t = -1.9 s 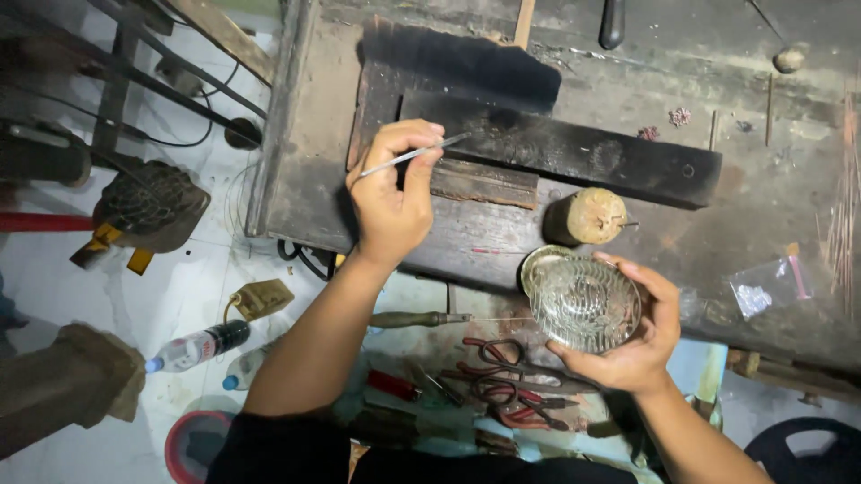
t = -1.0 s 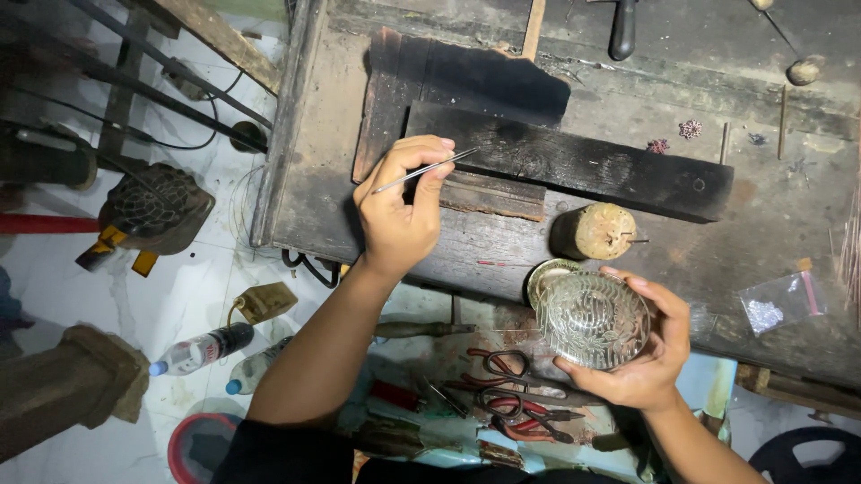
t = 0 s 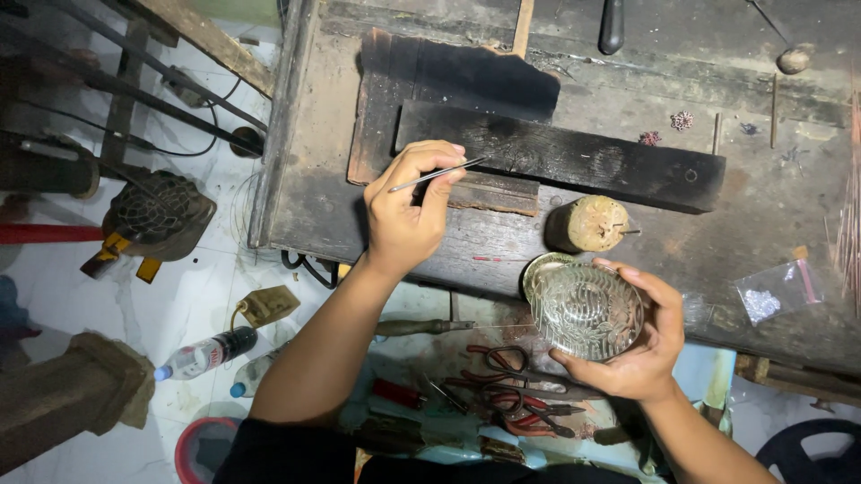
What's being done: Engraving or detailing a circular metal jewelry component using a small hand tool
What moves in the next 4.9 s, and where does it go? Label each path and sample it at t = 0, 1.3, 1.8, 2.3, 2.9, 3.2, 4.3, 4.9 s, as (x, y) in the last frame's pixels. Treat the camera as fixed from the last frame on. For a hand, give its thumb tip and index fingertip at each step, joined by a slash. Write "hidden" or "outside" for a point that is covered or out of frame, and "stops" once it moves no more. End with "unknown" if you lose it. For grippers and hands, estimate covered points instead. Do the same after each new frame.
metal tweezers: (437, 173) (519, 299) (536, 310) (538, 309) (536, 308) (529, 304) (432, 172) (430, 172)
left hand: (448, 165)/(455, 165) (556, 300)/(547, 298) (571, 306)/(563, 310) (570, 306)/(564, 309) (567, 305)/(564, 307) (559, 304)/(557, 305) (452, 163)/(450, 166) (452, 162)/(451, 166)

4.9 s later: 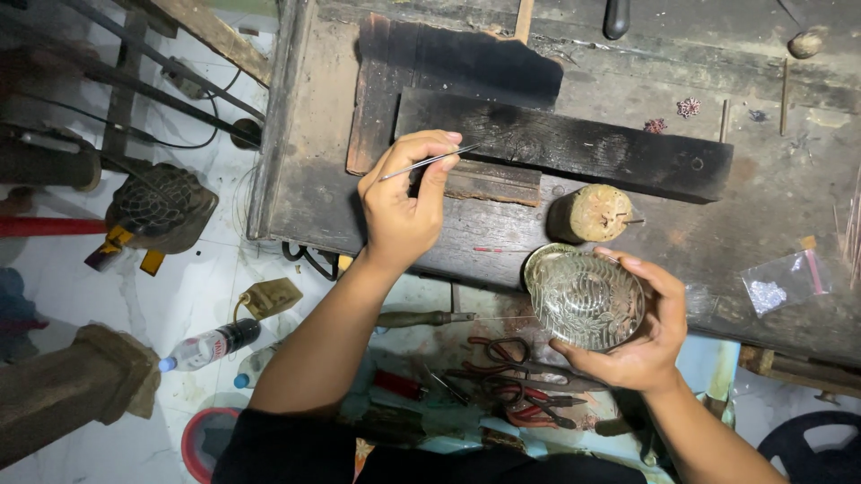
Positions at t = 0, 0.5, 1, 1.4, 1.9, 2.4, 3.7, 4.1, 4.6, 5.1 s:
metal tweezers: (428, 161) (428, 161) (529, 300) (538, 305) (537, 303) (424, 211) (420, 157) stops
left hand: (450, 151)/(449, 155) (450, 153)/(450, 155) (565, 298)/(557, 297) (572, 303)/(564, 308) (569, 303)/(563, 306) (466, 196)/(464, 207) (442, 146)/(440, 152) stops

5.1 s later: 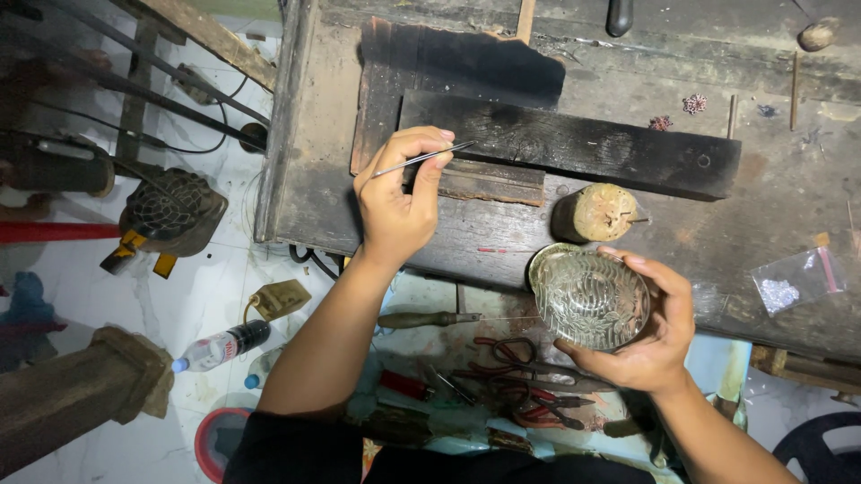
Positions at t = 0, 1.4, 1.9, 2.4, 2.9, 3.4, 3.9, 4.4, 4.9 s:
metal tweezers: (422, 159) (543, 297) (543, 296) (440, 182) (439, 154) (442, 153) (442, 153) (442, 152) (447, 176)
left hand: (442, 147)/(441, 152) (574, 299)/(569, 299) (573, 296)/(569, 299) (477, 176)/(476, 187) (461, 144)/(460, 148) (463, 144)/(463, 146) (462, 145)/(462, 146) (463, 145)/(461, 145) (471, 158)/(470, 164)

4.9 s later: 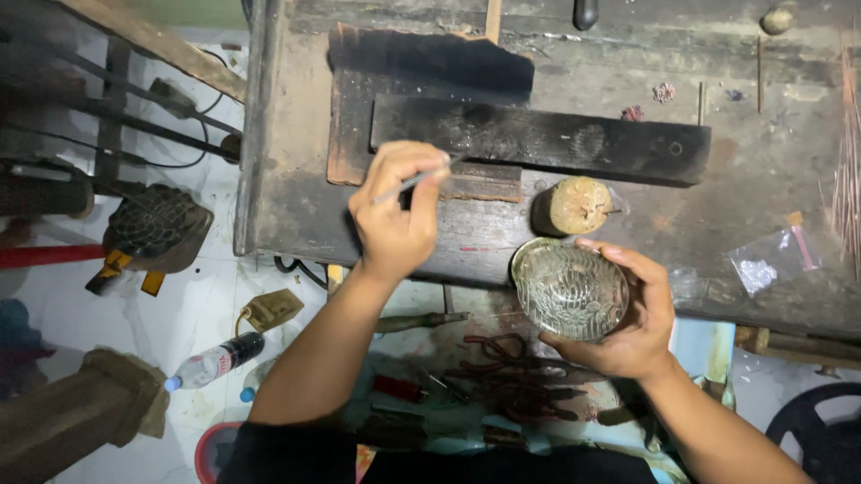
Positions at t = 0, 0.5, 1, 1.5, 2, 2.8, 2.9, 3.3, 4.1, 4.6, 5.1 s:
metal tweezers: (417, 179) (418, 157) (414, 157) (495, 282) (524, 299) (525, 298) (517, 293) (396, 153) (406, 153) (400, 162) (515, 297)
left hand: (439, 160)/(440, 165) (436, 146)/(435, 149) (432, 145)/(432, 149) (527, 286)/(524, 281) (555, 295)/(551, 299) (552, 295)/(550, 297) (544, 289)/(545, 290) (414, 143)/(416, 149) (418, 143)/(424, 146) (419, 152)/(422, 156) (542, 299)/(544, 296)

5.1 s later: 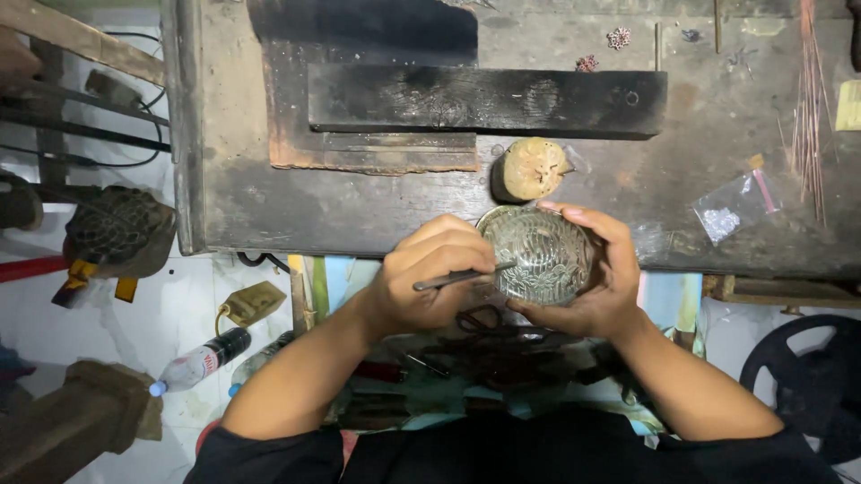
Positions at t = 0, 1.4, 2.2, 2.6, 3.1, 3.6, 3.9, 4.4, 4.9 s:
metal tweezers: (464, 276) (475, 275) (318, 131) (325, 128) (328, 128) (326, 127) (326, 127) (362, 228) (369, 221)
round ribbed glass dish: (541, 258) (538, 259) (532, 258) (535, 259) (534, 259) (533, 259) (533, 259) (549, 253) (646, 228)
left hand: (491, 275)/(496, 271) (505, 269)/(505, 270) (331, 118)/(343, 120) (334, 115)/(345, 117) (339, 115)/(347, 116) (337, 114)/(348, 115) (336, 115)/(347, 116) (402, 205)/(396, 206) (374, 224)/(380, 219)
right hand: (508, 303)/(574, 216) (507, 299)/(568, 218) (512, 310)/(569, 216) (515, 310)/(573, 217) (516, 310)/(570, 216) (515, 310)/(571, 216) (515, 310)/(570, 216) (525, 303)/(602, 200) (606, 263)/(714, 170)

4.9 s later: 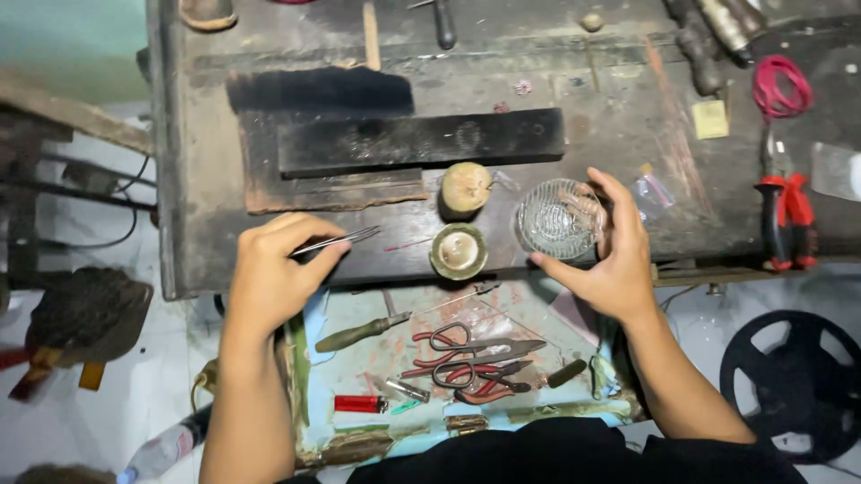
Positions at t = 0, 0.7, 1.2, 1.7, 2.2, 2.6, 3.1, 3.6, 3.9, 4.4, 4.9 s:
metal tweezers: (334, 241) (335, 230) (339, 217) (346, 248) (358, 259) (397, 272) (427, 283) (427, 278) (427, 276) (250, 174) (268, 170)
round ribbed glass dish: (560, 222) (557, 235) (550, 244) (535, 244) (499, 268) (496, 254) (496, 265) (498, 264) (497, 263) (498, 246) (501, 249)
left hand: (338, 243)/(342, 237) (330, 237)/(334, 228) (332, 238)/(353, 224) (361, 248)/(360, 229) (368, 261)/(365, 248) (418, 267)/(423, 259) (444, 275)/(440, 273) (441, 271)/(439, 273) (440, 269)/(437, 271) (261, 171)/(259, 169) (275, 162)/(278, 162)
right hand: (537, 256)/(596, 169) (535, 278)/(596, 191) (532, 289)/(589, 200) (521, 288)/(571, 205) (491, 315)/(534, 221) (480, 306)/(528, 212) (477, 315)/(532, 230) (479, 315)/(535, 230) (478, 313)/(533, 228) (484, 293)/(527, 211) (488, 294)/(530, 210)

